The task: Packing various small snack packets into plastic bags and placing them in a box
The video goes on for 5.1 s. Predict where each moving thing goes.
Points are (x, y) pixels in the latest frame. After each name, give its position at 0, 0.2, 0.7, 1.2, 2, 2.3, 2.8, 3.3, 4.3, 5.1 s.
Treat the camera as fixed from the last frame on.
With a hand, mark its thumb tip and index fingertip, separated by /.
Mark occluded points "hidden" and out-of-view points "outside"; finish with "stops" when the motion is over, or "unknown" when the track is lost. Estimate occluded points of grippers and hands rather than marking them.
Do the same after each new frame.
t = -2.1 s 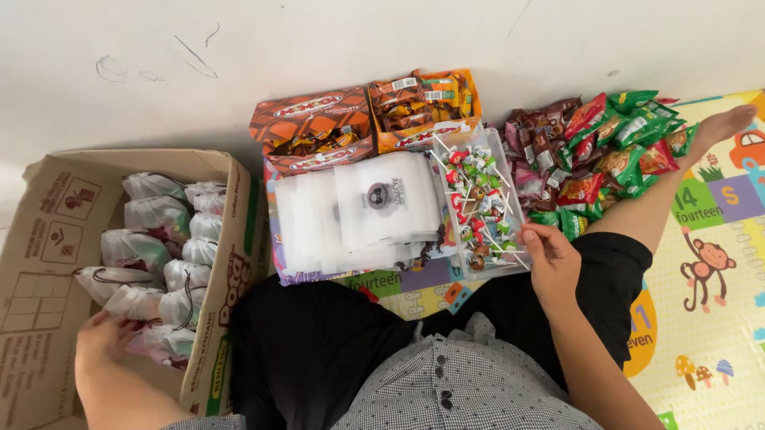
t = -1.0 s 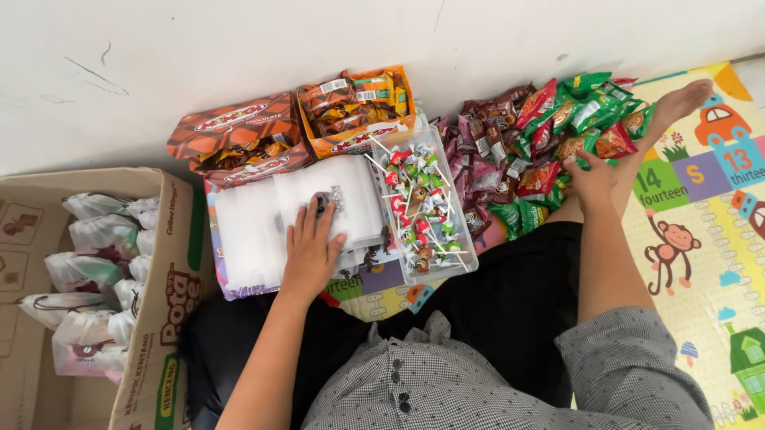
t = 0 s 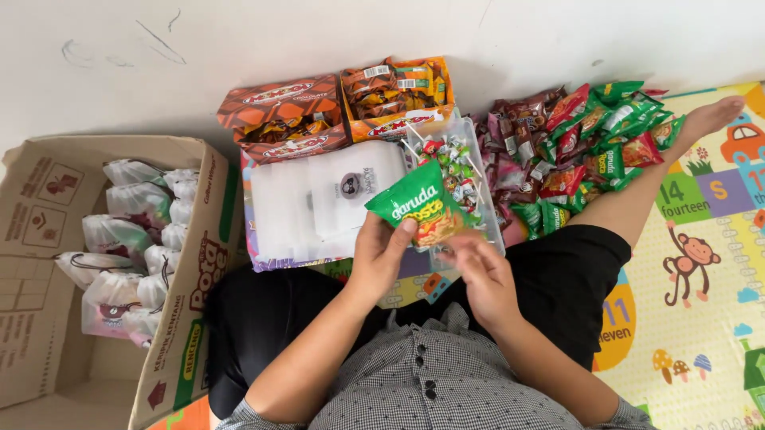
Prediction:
green Garuda Rosta packet: (417, 209) (449, 253) (451, 249) (452, 127) (439, 119) stops
brown Hello Panda packet: hidden hidden hidden hidden hidden (521, 171) (507, 155) (452, 217) (460, 156) (440, 142)
left hand: (410, 223)/(407, 202) (439, 269)/(439, 237) (444, 281)/(430, 224) (392, 206)/(382, 180) (389, 205)/(381, 180) (388, 205)/(381, 180) (424, 212)/(411, 177) (458, 244)/(445, 198) (404, 215)/(388, 184) (388, 233)/(382, 211)
right hand: (461, 252)/(454, 233) (450, 268)/(470, 217) (442, 260)/(452, 233) (456, 134)/(472, 111) (480, 113)/(499, 100) (515, 159)/(524, 156) (536, 172)/(528, 159) (469, 218)/(474, 183) (458, 159)/(471, 152) (433, 94)/(439, 85)

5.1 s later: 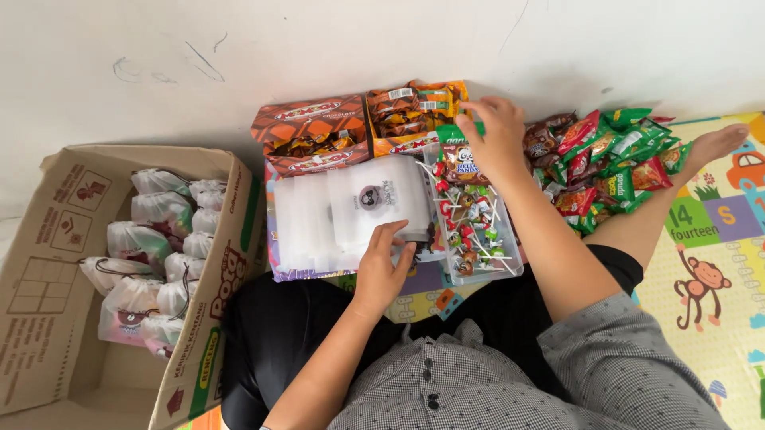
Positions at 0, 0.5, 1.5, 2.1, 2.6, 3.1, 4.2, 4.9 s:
orange wrapped snack bar: (459, 105) (455, 95) (449, 224) (484, 193) (470, 183) stops
left hand: (411, 245)/(406, 224) (402, 245)/(395, 224) (452, 230)/(446, 214) (421, 229)/(409, 203) (413, 236)/(410, 214) (390, 215)/(395, 213) (389, 241)/(393, 213) (390, 240)/(393, 213)
right hand: (458, 114)/(464, 106) (489, 86)/(473, 92) (455, 237)/(466, 200) (486, 201)/(489, 179) (473, 190)/(481, 165) (454, 216)/(452, 200) (426, 217)/(415, 216) (421, 225)/(410, 222)

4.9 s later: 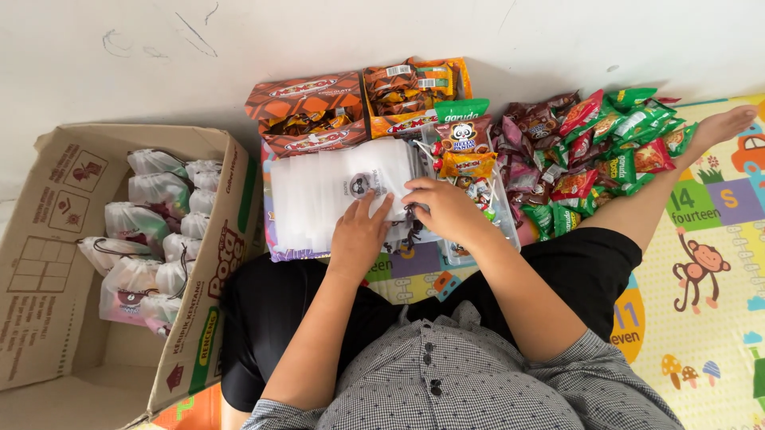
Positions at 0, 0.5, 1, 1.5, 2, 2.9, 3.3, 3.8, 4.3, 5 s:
green Garuda Rosta packet: (461, 112) (461, 112) (461, 112) (461, 112) (461, 112) (461, 112) (461, 112) (461, 112) (463, 107) (434, 208)
frosted drawstring bag with bear print: (366, 185) (366, 185) (370, 187) (377, 186) (380, 195) (392, 202) (401, 203) (402, 205) (397, 211) (392, 198)
left hand: (387, 223)/(391, 196) (388, 223)/(391, 196) (387, 204)/(391, 195) (370, 192)/(372, 192) (371, 199)/(363, 190) (391, 203)/(388, 201) (371, 213)/(370, 208) (381, 216)/(388, 202) (382, 218)/(389, 191) (401, 213)/(408, 174)
right hand: (418, 207)/(407, 204) (407, 208)/(404, 203) (402, 207)/(405, 188) (405, 205)/(403, 189) (402, 206)/(404, 203) (393, 220)/(395, 203) (431, 199)/(430, 196) (436, 163)/(434, 153) (469, 93)/(469, 93) (455, 201)/(459, 201)

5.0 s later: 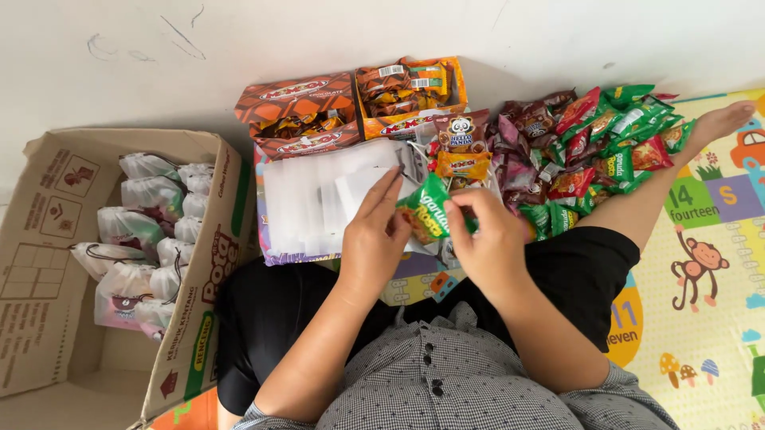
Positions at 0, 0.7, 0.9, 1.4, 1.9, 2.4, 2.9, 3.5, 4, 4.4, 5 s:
green Garuda Rosta packet: (428, 210) (377, 216) (382, 209) (406, 202) (361, 192) (332, 192) (357, 198) (391, 206) (387, 206) (389, 215) hidden
brown Hello Panda packet: (461, 131) (461, 131) (461, 131) (461, 131) (461, 131) (458, 133) (524, 145) (466, 191) (437, 204) (418, 216) (409, 226)
frosted drawstring bag with bear print: (385, 201) (391, 208) (403, 205) (427, 209) (391, 193) (371, 184) (398, 189) (426, 198) (423, 201) (426, 212) (427, 224)
left hand: (394, 215)/(401, 176) (454, 256)/(479, 224) (482, 254)/(480, 233) (360, 188)/(378, 188) (353, 196)/(347, 182) (323, 202)/(334, 194) (355, 207)/(354, 205) (396, 215)/(375, 201) (405, 216)/(370, 191) (414, 225)/(383, 194) (412, 229)/(385, 196)
right hand: (449, 203)/(453, 203) (439, 224)/(435, 220) (444, 221)/(440, 216) (456, 206)/(454, 199) (466, 174)/(465, 164) (460, 141)/(469, 119) (535, 142)/(582, 132) (465, 202)/(484, 174) (470, 190)/(481, 190) (459, 199)/(471, 192) (438, 223)/(431, 204)

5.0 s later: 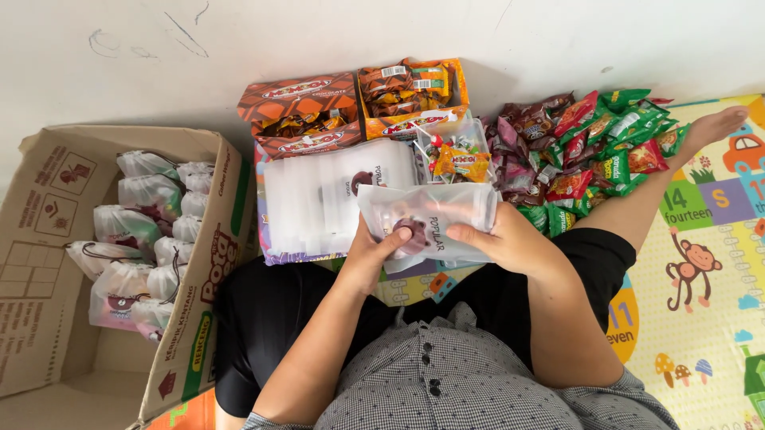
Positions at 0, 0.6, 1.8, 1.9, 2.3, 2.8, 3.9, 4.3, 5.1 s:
brown Hello Panda packet: (412, 225) hidden (370, 217) (371, 217) hidden hidden hidden (460, 269) hidden
orange wrapped snack bar: (461, 162) (461, 162) (461, 206) (461, 206) (435, 213) (413, 210) (474, 241) (467, 252) (453, 229)
frosted drawstring bag with bear print: (428, 223) (391, 206) (390, 207) (394, 210) (406, 217) (405, 216) (457, 241) (460, 260) (445, 232)
left hand: (412, 229)/(384, 196) (351, 201)/(366, 190) (374, 212)/(350, 182) (375, 211)/(351, 179) (398, 228)/(366, 194) (373, 219)/(378, 202) (408, 265)/(405, 223) (443, 279)/(433, 210) (433, 280)/(421, 215)
right hand: (439, 222)/(432, 204) (493, 168)/(489, 152) (465, 227)/(466, 198) (464, 218)/(460, 194) (448, 219)/(458, 212) (446, 222)/(441, 202) (505, 198)/(510, 191) (476, 205)/(471, 198) (452, 263)/(460, 259)

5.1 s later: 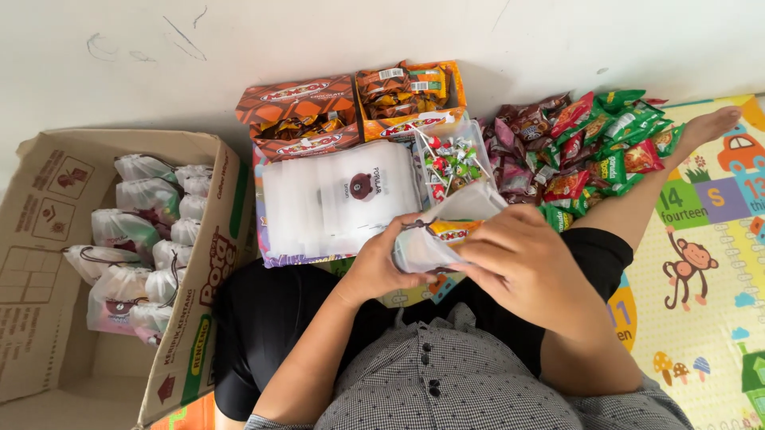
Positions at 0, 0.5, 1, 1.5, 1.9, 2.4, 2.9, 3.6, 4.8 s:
orange wrapped snack bar: (453, 229) (433, 227) (414, 224) (425, 231) (447, 230) (442, 213) (468, 222) (467, 227) (464, 220)
frosted drawstring bag with bear print: (445, 233) (438, 234) (424, 224) (428, 231) (431, 241) (452, 223) (459, 219) (459, 226) (451, 217)
red lollipop: hidden hidden hidden (501, 215) (427, 249) hidden hidden hidden hidden
left hand: (432, 281)/(421, 216) (421, 274)/(410, 228) (407, 259)/(392, 210) (399, 266)/(396, 214) (418, 274)/(411, 224) (439, 256)/(427, 210) (403, 196)/(406, 194) (423, 235)/(424, 218) (339, 194)/(341, 196)
right hand: (452, 263)/(460, 259) (494, 214)/(490, 205) (478, 229)/(482, 207) (533, 217)/(530, 214) (455, 244)/(455, 244) (488, 215)/(500, 208) (522, 198)/(525, 181) (511, 196)/(514, 184) (507, 172)/(508, 169)

